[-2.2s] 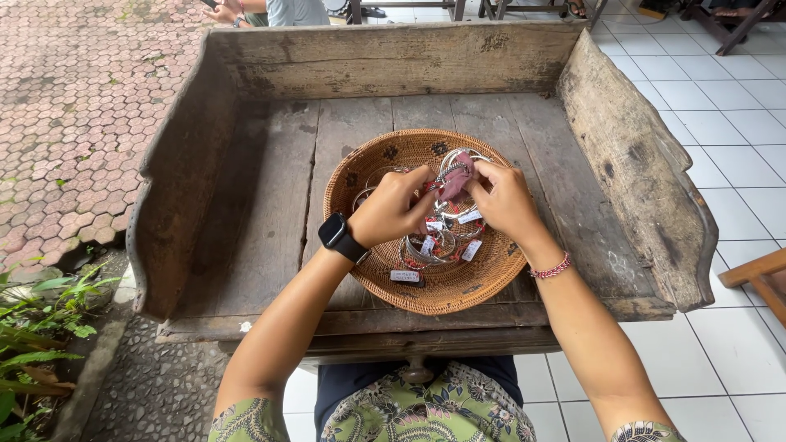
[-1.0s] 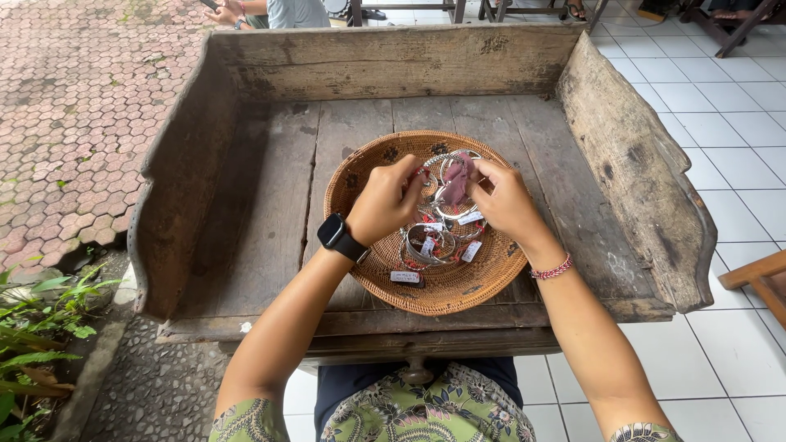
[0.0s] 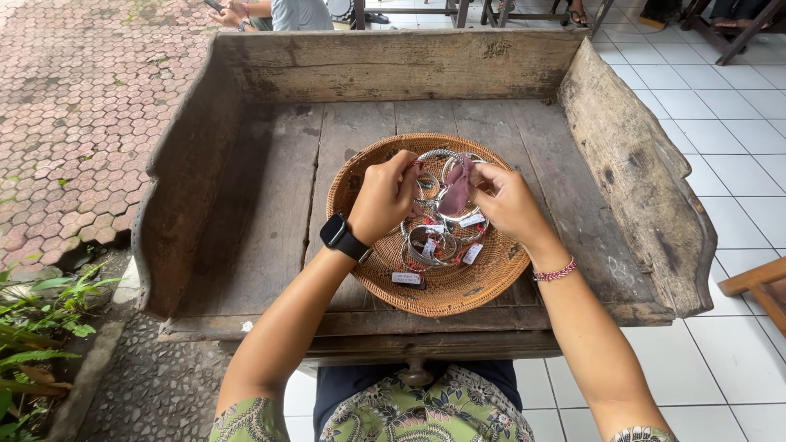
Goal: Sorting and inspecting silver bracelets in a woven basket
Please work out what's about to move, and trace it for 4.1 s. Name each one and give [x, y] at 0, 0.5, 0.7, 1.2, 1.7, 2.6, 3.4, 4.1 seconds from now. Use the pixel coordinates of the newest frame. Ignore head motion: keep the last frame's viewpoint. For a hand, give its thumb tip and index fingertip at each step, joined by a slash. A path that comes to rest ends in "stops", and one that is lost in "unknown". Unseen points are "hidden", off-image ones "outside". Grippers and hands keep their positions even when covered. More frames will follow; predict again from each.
twisted silver cuff bracelet: [437, 166] [438, 166] [445, 166] [445, 166] [442, 166] [443, 165] [445, 184] [443, 182]
left hand: [413, 169]/[420, 167] [417, 171]/[424, 168] [416, 171]/[424, 170] [419, 172]/[426, 172] [415, 169]/[421, 167] [419, 173]/[417, 160] [433, 179]/[414, 190] [431, 176]/[411, 190]
right hand: [451, 185]/[447, 178] [449, 189]/[451, 181] [459, 176]/[453, 180] [465, 175]/[464, 176] [461, 176]/[461, 177] [462, 180]/[462, 172] [451, 193]/[449, 188] [445, 200]/[441, 189]

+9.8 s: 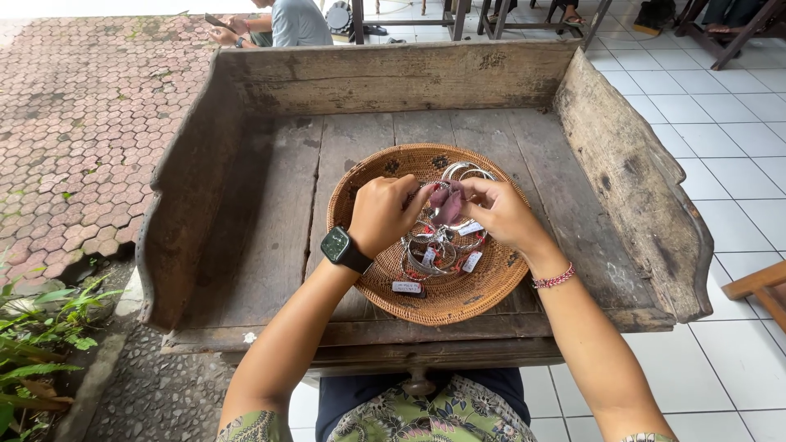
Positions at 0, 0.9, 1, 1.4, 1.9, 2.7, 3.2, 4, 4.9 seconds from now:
maroon polishing cloth: [448, 204] [449, 205] [449, 204] [449, 201] [451, 201] [454, 199] [461, 193] [457, 191] [454, 199]
right hand: [441, 206]/[439, 201] [444, 206]/[439, 200] [445, 202]/[440, 197] [445, 203]/[439, 190] [445, 204]/[439, 190] [456, 194]/[446, 198] [461, 184]/[450, 182] [464, 191]/[452, 185] [451, 193]/[451, 203]

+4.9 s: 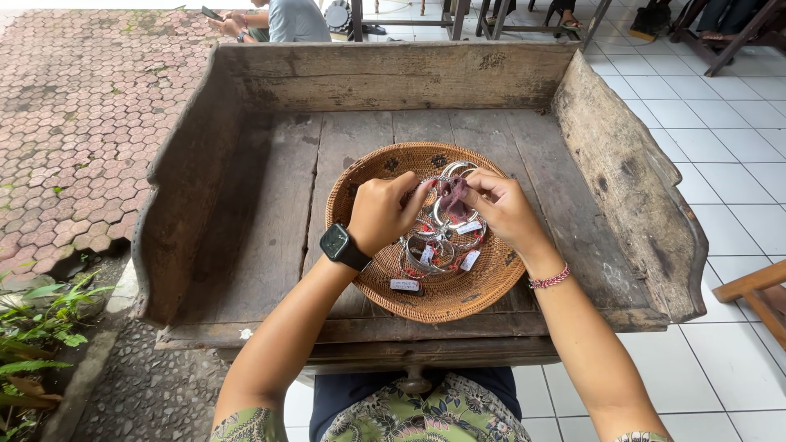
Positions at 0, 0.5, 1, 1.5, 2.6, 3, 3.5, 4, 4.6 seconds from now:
maroon polishing cloth: [454, 198] [449, 204] [446, 207] [443, 209] [450, 213] [445, 211] [445, 214] [449, 224] [453, 217]
twisted silver cuff bracelet: [442, 189] [438, 194] [438, 196] [435, 195] [439, 199] [439, 195] [442, 197] [443, 209] [438, 199]
left hand: [427, 186]/[410, 200] [432, 193]/[413, 206] [433, 199]/[410, 214] [434, 201]/[410, 218] [432, 204]/[419, 215] [428, 197]/[417, 211] [433, 200]/[422, 215] [442, 209]/[431, 223] [431, 194]/[422, 215]
right hand: [451, 191]/[451, 202] [450, 206]/[453, 201] [448, 201]/[450, 202] [448, 206]/[444, 201] [446, 200]/[460, 204] [451, 198]/[449, 193] [443, 203]/[438, 215] [444, 215]/[432, 219] [452, 207]/[436, 213]

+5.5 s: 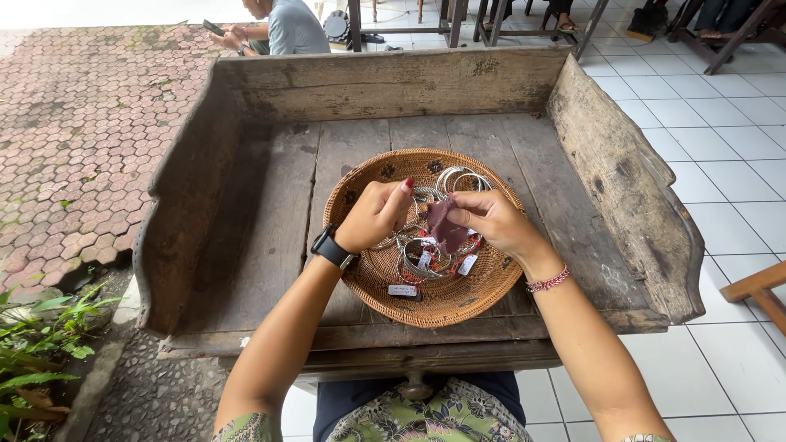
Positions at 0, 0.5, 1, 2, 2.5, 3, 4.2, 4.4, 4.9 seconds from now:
twisted silver cuff bracelet: [425, 198] [428, 204] [432, 204] [457, 181] [451, 191] [444, 200] [436, 202] stops
left hand: [409, 184]/[401, 219] [425, 194]/[416, 216] [426, 202]/[417, 224] [439, 219]/[456, 195] [427, 199]/[444, 186] [430, 207]/[443, 199] [423, 211]/[439, 201] [424, 203]/[432, 194] [420, 202]/[427, 191]
right hand: [442, 213]/[434, 221] [437, 215]/[426, 209] [434, 216]/[431, 223] [457, 191]/[445, 204] [454, 199]/[448, 212] [447, 213]/[437, 222] [444, 204]/[450, 226] [439, 202]/[441, 222] [440, 203]/[431, 213]

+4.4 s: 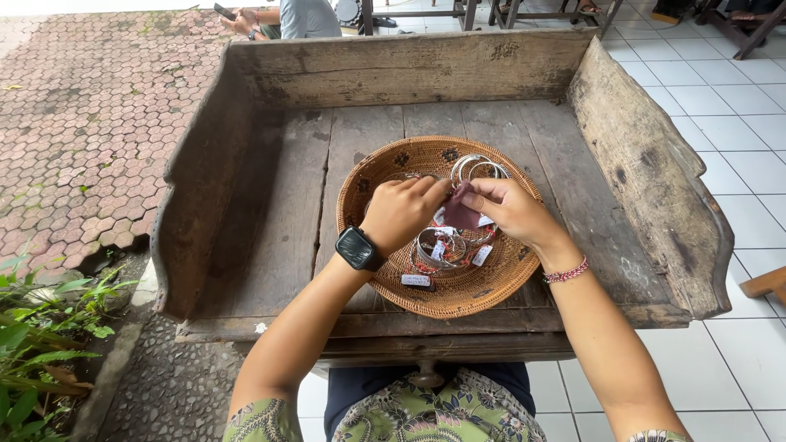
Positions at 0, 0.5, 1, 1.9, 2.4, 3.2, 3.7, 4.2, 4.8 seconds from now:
maroon polishing cloth: [462, 209] [461, 205] [471, 179] [451, 199] [459, 201] [440, 166] [467, 150] [461, 180] [471, 188]
twisted silver cuff bracelet: [452, 190] [452, 187] [457, 166] [445, 176] [446, 190] [423, 144] [422, 173] [441, 186] [442, 169]
left hand: [440, 192]/[449, 182] [436, 190]/[443, 180] [436, 176]/[434, 163] [427, 170]/[421, 188] [442, 179]/[431, 191] [407, 140]/[412, 149] [417, 157]/[416, 171] [440, 186]/[430, 197] [417, 178]/[429, 181]
right hand: [457, 191]/[458, 211] [457, 192]/[448, 202] [478, 173]/[466, 158] [453, 211]/[449, 196] [451, 198]/[449, 194] [445, 166]/[435, 156] [476, 140]/[467, 132] [449, 198]/[445, 177] [462, 186]/[461, 178]

